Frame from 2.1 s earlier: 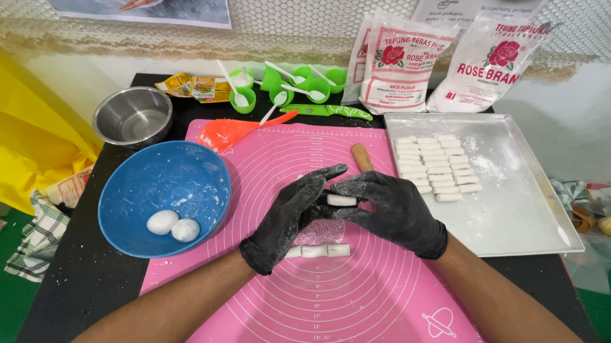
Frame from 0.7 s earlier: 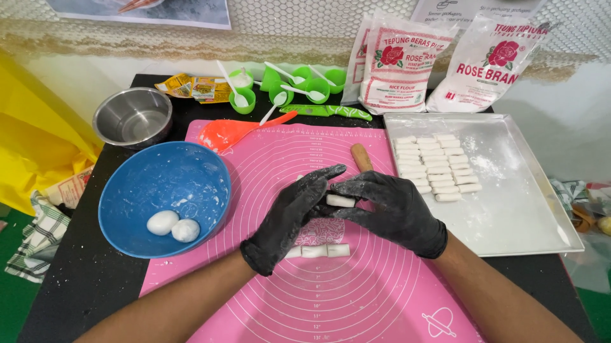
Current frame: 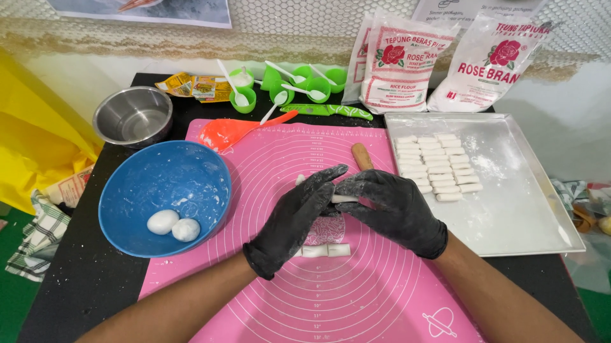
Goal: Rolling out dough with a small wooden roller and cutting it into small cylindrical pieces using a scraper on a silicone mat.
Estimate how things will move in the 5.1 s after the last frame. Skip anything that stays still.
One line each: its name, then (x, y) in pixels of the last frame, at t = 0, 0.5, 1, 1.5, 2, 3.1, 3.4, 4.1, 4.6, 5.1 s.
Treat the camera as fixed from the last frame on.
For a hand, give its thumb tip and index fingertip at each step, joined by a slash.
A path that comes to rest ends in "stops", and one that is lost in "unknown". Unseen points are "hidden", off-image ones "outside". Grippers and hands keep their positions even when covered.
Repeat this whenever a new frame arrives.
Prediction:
white cylindrical dough piece: (345, 199) (344, 198) (346, 197) (344, 198) (343, 194) (343, 193) (344, 196) (348, 191) (399, 184) (428, 200)
left hand: (332, 180)/(341, 171) (326, 188)/(333, 168) (335, 192)/(336, 169) (332, 191)/(335, 169) (327, 186)/(335, 167) (327, 187)/(334, 164) (328, 187)/(335, 167) (330, 190)/(337, 165) (335, 192)/(329, 158) (332, 189)/(327, 160)
right hand: (341, 206)/(342, 189) (338, 205)/(340, 186) (337, 204)/(338, 186) (340, 205)/(341, 188) (338, 203)/(338, 182) (339, 200)/(341, 180) (337, 202)/(338, 185) (348, 199)/(353, 182) (398, 195)/(398, 178) (431, 211)/(435, 196)

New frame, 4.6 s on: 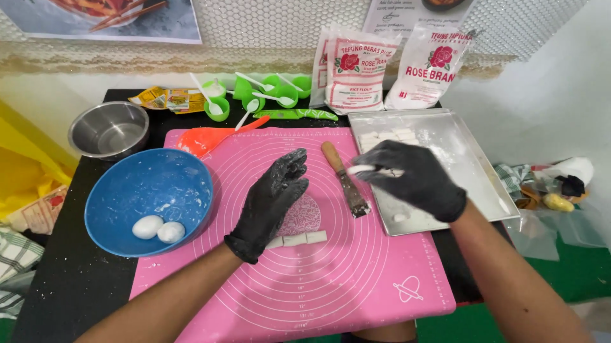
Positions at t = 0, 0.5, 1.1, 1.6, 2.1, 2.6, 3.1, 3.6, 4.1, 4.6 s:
white cylindrical dough piece: (361, 169) (389, 184) stops
left hand: (307, 180)/(300, 152) (304, 178)/(298, 154) (305, 179)/(302, 157) (305, 179)/(303, 158) (305, 179)/(305, 159) (306, 178)/(307, 161) (306, 179)/(306, 161) (308, 181)/(308, 163) stops
right hand: (361, 179)/(360, 164) (393, 193)/(394, 179) (388, 191)/(395, 180) (393, 191)/(396, 180) (391, 193)/(389, 186) (391, 193)/(394, 190) (379, 198)/(387, 188) (395, 190)/(400, 181) (400, 186)/(399, 182) (402, 185)/(401, 181)

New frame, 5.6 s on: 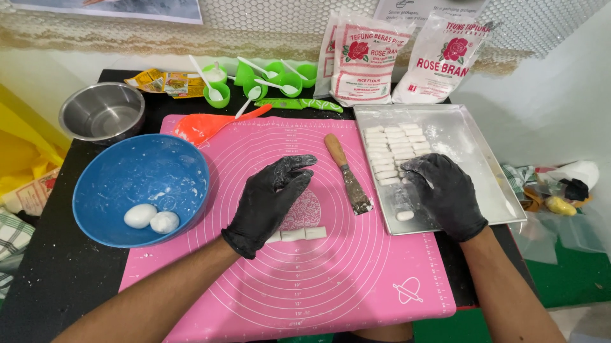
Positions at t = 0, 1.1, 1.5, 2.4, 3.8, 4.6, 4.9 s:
wooden-handled metal scraper: (346, 169) (346, 169) (338, 168) (334, 159) (323, 175) (322, 180) (320, 185)
left hand: (308, 175)/(314, 158) (298, 169)/(298, 151) (299, 166)/(299, 150) (296, 156)/(296, 141) (310, 189)/(311, 171) stops
right hand: (406, 173)/(407, 169) (348, 186)/(346, 172) (338, 181)/(336, 149) (330, 169)/(335, 150) (321, 183)/(323, 167) (321, 188)/(320, 171) (320, 193)/(317, 175)

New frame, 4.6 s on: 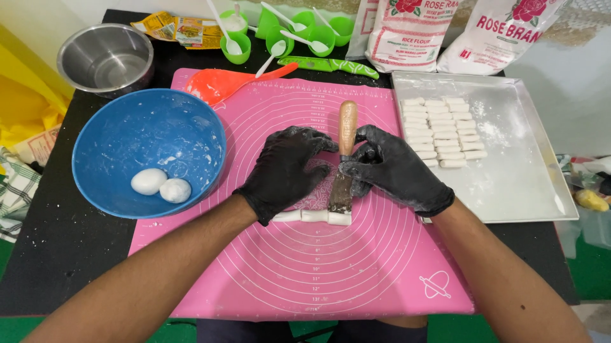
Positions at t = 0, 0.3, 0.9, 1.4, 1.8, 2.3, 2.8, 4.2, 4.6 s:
wooden-handled metal scraper: (346, 157) (343, 162) (344, 171) (340, 182) (338, 208) (363, 133) (365, 124) (371, 135) (367, 141)
white cylindrical dough piece: (339, 218) (340, 222) (340, 229) (340, 240) (347, 264) (341, 189) (336, 171) (329, 161) hidden
left hand: (331, 168)/(333, 145) (331, 169)/(334, 145) (332, 169)/(334, 145) (333, 169)/(333, 145) (330, 168)/(332, 144) (331, 159)/(333, 143) (332, 150)/(328, 135) (346, 165)/(344, 152) (341, 166)/(339, 164)
right hand: (345, 167)/(345, 147) (343, 172)/(341, 150) (342, 184)/(338, 161) (339, 192)/(335, 166) (342, 215)/(327, 185) (365, 144)/(368, 124) (365, 135)/(370, 119) (372, 143)/(388, 116) (369, 150)/(385, 118)

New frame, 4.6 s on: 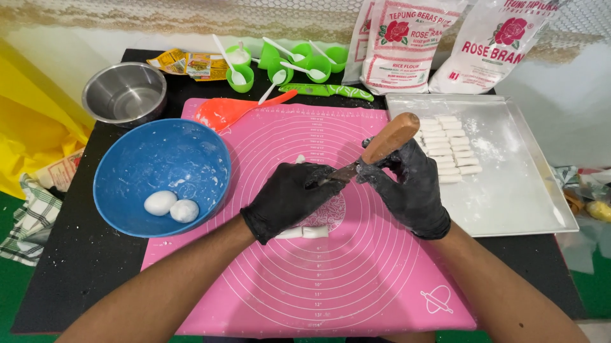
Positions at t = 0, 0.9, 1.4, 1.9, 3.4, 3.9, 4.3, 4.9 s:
wooden-handled metal scraper: (363, 161) (365, 161) (370, 156) (378, 132) (367, 138) stops
left hand: (339, 185)/(337, 183) (337, 185)/(339, 178) (335, 183)/(338, 174) (332, 172)/(336, 170) (322, 155)/(346, 141) stops
right hand: (366, 169)/(379, 139) (366, 170)/(379, 141) (375, 165)/(394, 133) (380, 137)/(394, 112) (332, 184)/(335, 161) (333, 188)/(333, 164) stops

